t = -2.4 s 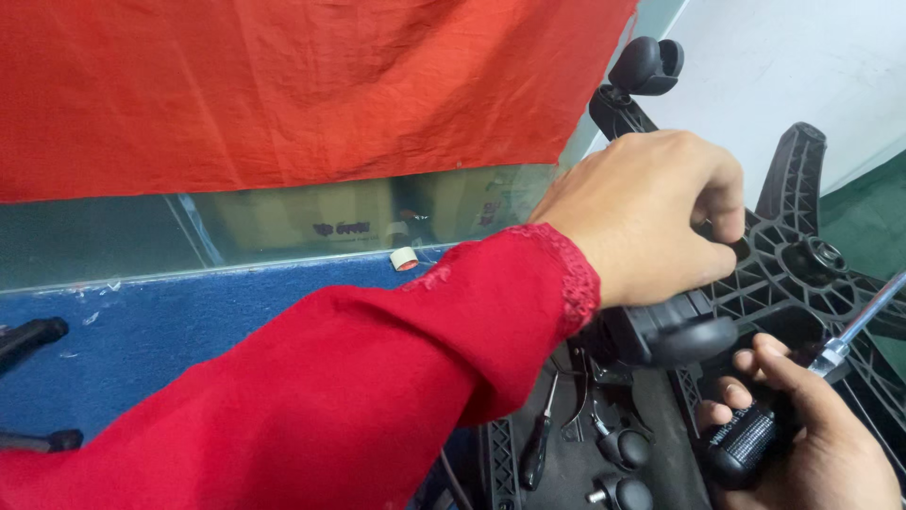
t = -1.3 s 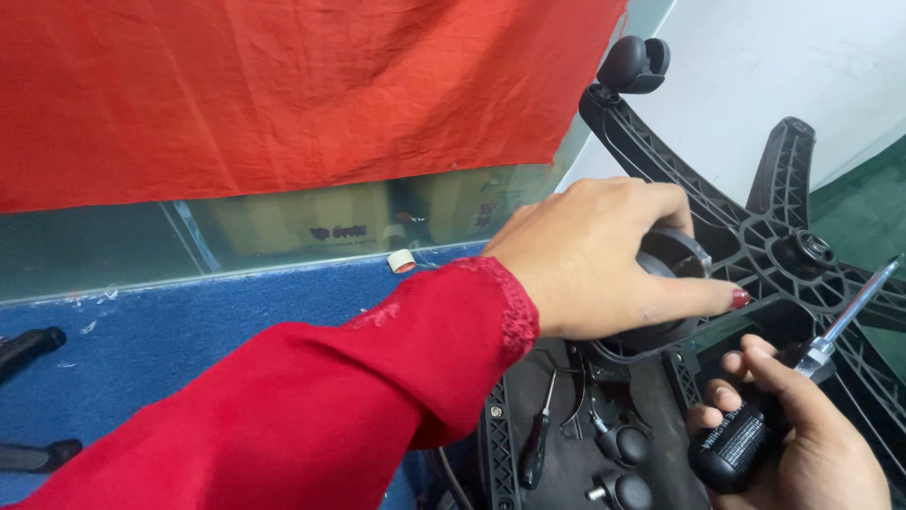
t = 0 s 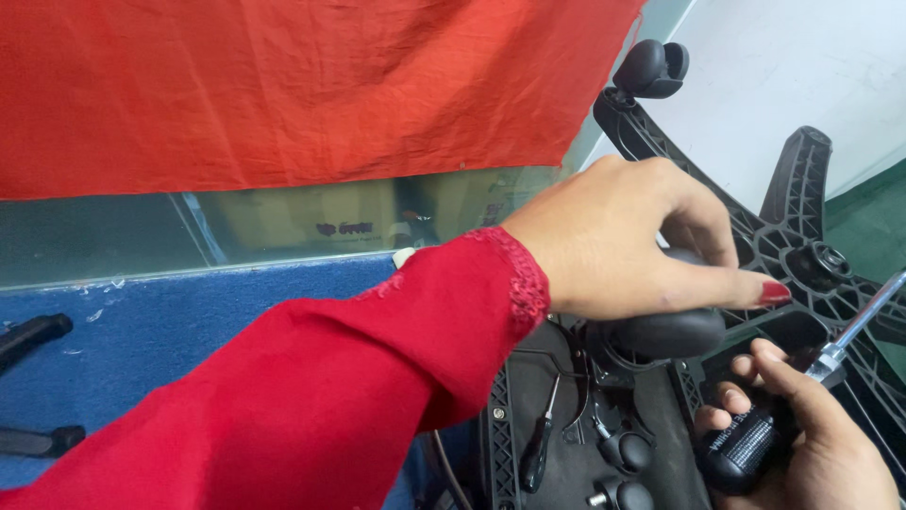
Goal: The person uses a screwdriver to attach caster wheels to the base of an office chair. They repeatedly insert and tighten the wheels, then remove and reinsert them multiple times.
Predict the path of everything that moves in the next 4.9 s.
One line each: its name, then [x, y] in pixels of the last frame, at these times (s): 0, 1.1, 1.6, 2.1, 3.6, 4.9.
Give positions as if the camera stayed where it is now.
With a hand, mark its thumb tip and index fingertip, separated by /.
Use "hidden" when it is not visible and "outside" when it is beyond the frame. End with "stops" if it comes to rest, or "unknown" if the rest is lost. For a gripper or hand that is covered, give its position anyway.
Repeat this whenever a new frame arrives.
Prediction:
black-handled flathead screwdriver: [801, 385] [783, 373] [718, 354] [709, 349] [656, 399] [649, 460]
black twin-wheel caster: [668, 309] [681, 295] [662, 289] [658, 290] [627, 286] [642, 354]
black five-legged chair base: [814, 269] [806, 267] [807, 256] [811, 264] [785, 253] [781, 258]
left hand: [762, 297]/[713, 282] [737, 377]/[732, 260] [660, 352]/[666, 256] [654, 337]/[648, 262] [643, 319]/[634, 270] [644, 374]/[649, 317]
right hand: [772, 352]/[759, 347] [744, 333]/[729, 331] [709, 331]/[670, 330] [693, 342]/[659, 336] [619, 410]/[627, 427] [599, 444]/[613, 485]

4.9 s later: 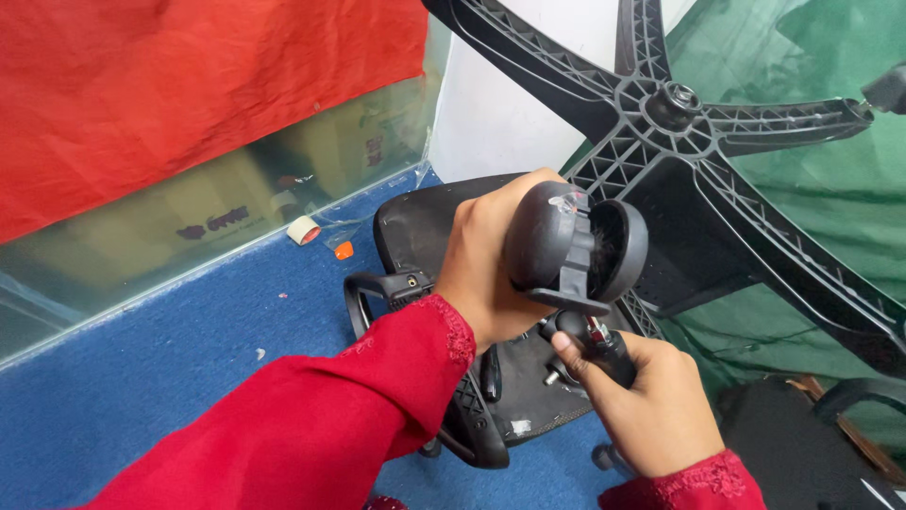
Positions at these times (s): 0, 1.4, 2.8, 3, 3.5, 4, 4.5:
black-handled flathead screwdriver: [600, 337] [572, 337] [559, 375] [550, 395] [593, 395] [623, 373] [635, 368]
black twin-wheel caster: [573, 249] [520, 263] [517, 262] [509, 252] [519, 234] [478, 115] [502, 94]
black five-legged chair base: [670, 111] [641, 125] stops
left hand: [580, 267]/[569, 211] [566, 292]/[547, 248] [570, 278]/[565, 255] [594, 286]/[545, 265] [594, 288]/[564, 192] [578, 159]/[537, 149] [532, 157]/[529, 118]
right hand: [557, 343]/[578, 371] [548, 345]/[552, 339] [518, 385]/[546, 424] [502, 409]/[535, 448] [543, 405]/[570, 449] [561, 380]/[579, 418] [585, 389]/[576, 405]

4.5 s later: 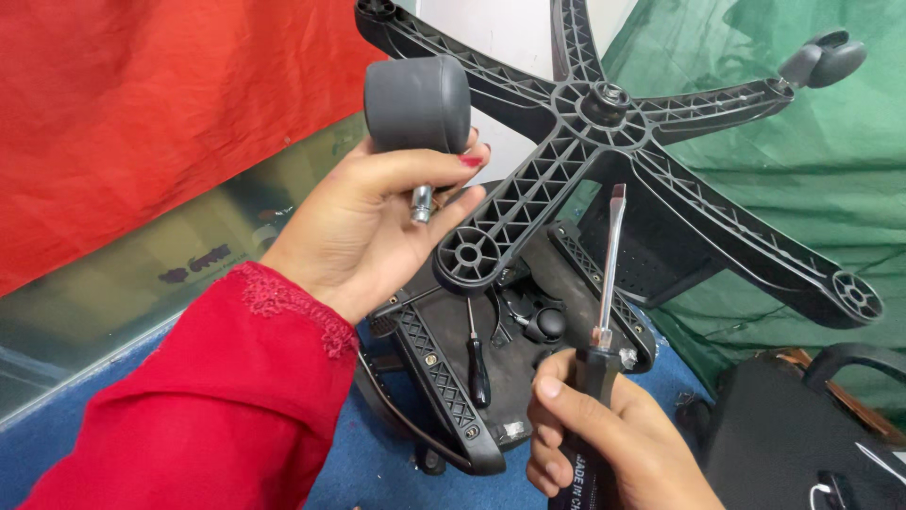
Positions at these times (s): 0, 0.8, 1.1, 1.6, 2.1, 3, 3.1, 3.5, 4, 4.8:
black-handled flathead screwdriver: [599, 357] [660, 372] [669, 428] [741, 382] [656, 364] [545, 354] [541, 354] [539, 358] [548, 356] [583, 365]
black-handled Phillips screwdriver: [476, 351] [476, 351] [476, 351] [476, 351] [476, 351] [476, 351] [476, 351] [476, 351] [483, 359] [560, 371]
black twin-wheel caster: [418, 113] [571, 327] [586, 379] [701, 366] [637, 363] [544, 360] [543, 358] [555, 366] stops
left hand: [455, 167]/[451, 131] [578, 373]/[569, 270] [612, 441]/[584, 325] [636, 431]/[601, 327] [587, 414]/[547, 383] [517, 395]/[479, 379] [517, 394]/[478, 379] [504, 391]/[461, 365] [495, 403]/[461, 400] [577, 452]/[542, 418]
right hand: [551, 384]/[548, 400] [630, 356]/[597, 361] [635, 397]/[617, 422] [639, 395]/[631, 382] [581, 384]/[579, 381] [518, 402]/[522, 363] [521, 405]/[527, 363] [532, 412]/[535, 365] [539, 407]/[541, 371] [540, 405]/[539, 413]

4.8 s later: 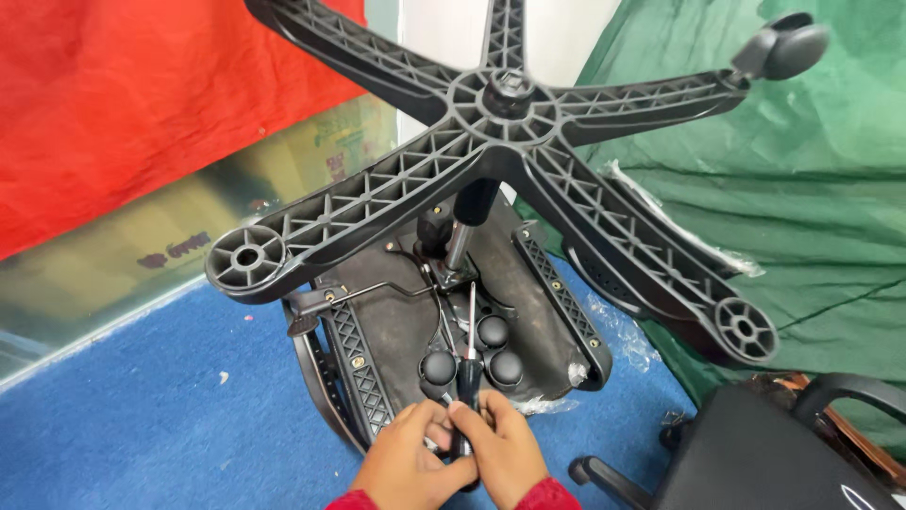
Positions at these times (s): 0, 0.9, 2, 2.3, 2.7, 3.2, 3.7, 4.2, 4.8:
black-handled Phillips screwdriver: [469, 366] [460, 421] hidden hidden hidden hidden [453, 363] [335, 274] [267, 313]
black twin-wheel caster: hidden outside outside outside outside outside outside [283, 141] [275, 146]
black five-legged chair base: [505, 102] [505, 102] [488, 101] [515, 100] [534, 96] [492, 89] stops
left hand: [479, 464]/[454, 419] [259, 237]/[296, 238] [410, 475]/[442, 400] [522, 470]/[570, 404] [615, 482]/[655, 394] [611, 385]/[642, 304] [337, 137]/outside [294, 172]/[243, 49] [262, 214]/[181, 68]
right hand: [454, 404]/[458, 413] [459, 447]/[465, 437] [444, 482]/[462, 448] [452, 480]/[467, 451] [491, 478]/[504, 456] [508, 472]/[519, 457] [464, 421]/[465, 392] [375, 344]/[390, 308] [323, 385]/[337, 351]

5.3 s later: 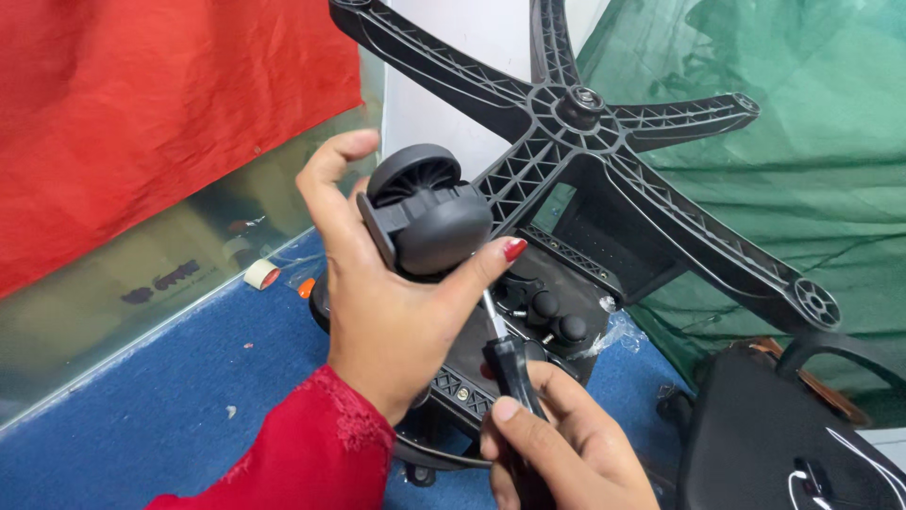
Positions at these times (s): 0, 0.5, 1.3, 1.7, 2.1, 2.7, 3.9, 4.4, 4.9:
black-handled Phillips screwdriver: [505, 354] [575, 266] [607, 201] [596, 202] [604, 200] [637, 217] [596, 276] [588, 273] [558, 273]
black twin-wheel caster: [426, 213] [490, 226] [510, 231] [470, 194] [491, 228] [487, 208] [506, 219] [503, 272] [477, 211]
left hand: [516, 249]/[384, 145] [494, 278]/[470, 219] [526, 207]/[511, 176] [508, 130]/[501, 114] [489, 181]/[473, 173] [549, 171]/[531, 162] [567, 176]/[569, 158] [462, 249]/[481, 229] [526, 208]/[538, 180]
right hand: [501, 410]/[495, 380] [557, 299]/[536, 293] [592, 226]/[568, 227] [577, 226]/[566, 222] [582, 219]/[570, 217] [608, 243]/[597, 229] [550, 300]/[558, 289] [553, 298]/[551, 282] [519, 298]/[523, 289]

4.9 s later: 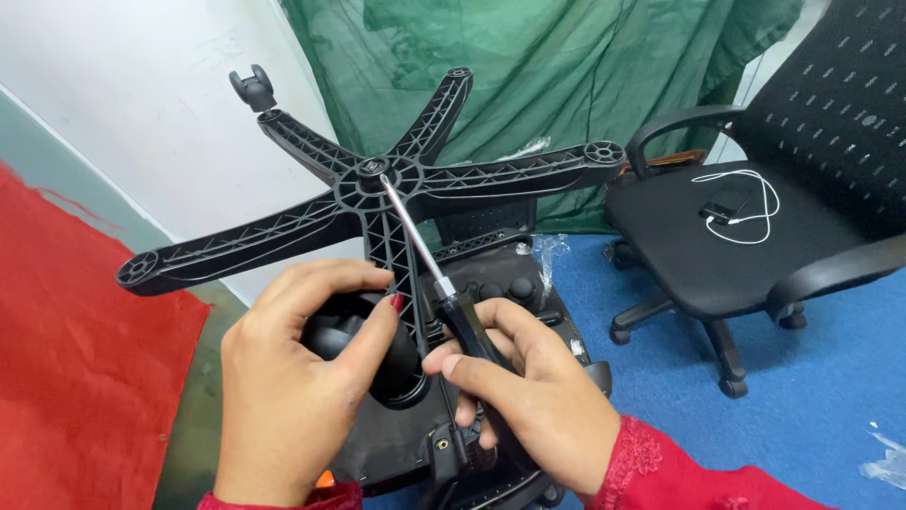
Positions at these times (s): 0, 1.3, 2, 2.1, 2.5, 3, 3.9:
black-handled Phillips screwdriver: [457, 312] [451, 306] [443, 295] [451, 298] [452, 327] [465, 356] [451, 342]
black twin-wheel caster: [357, 337] [354, 350] [363, 378] [360, 363] [309, 346] [379, 369] [344, 393]
left hand: [387, 306]/[374, 277] [351, 309]/[322, 302] [405, 412]/[315, 390] [418, 375]/[328, 344] [351, 301]/[328, 296] [346, 399]/[315, 394] [282, 337]/[284, 376]
right hand: [450, 361]/[448, 344] [448, 353]/[442, 333] [448, 322]/[433, 325] [452, 329]/[438, 330] [455, 374]/[446, 357] [458, 395]/[446, 373] [460, 380]/[445, 370]

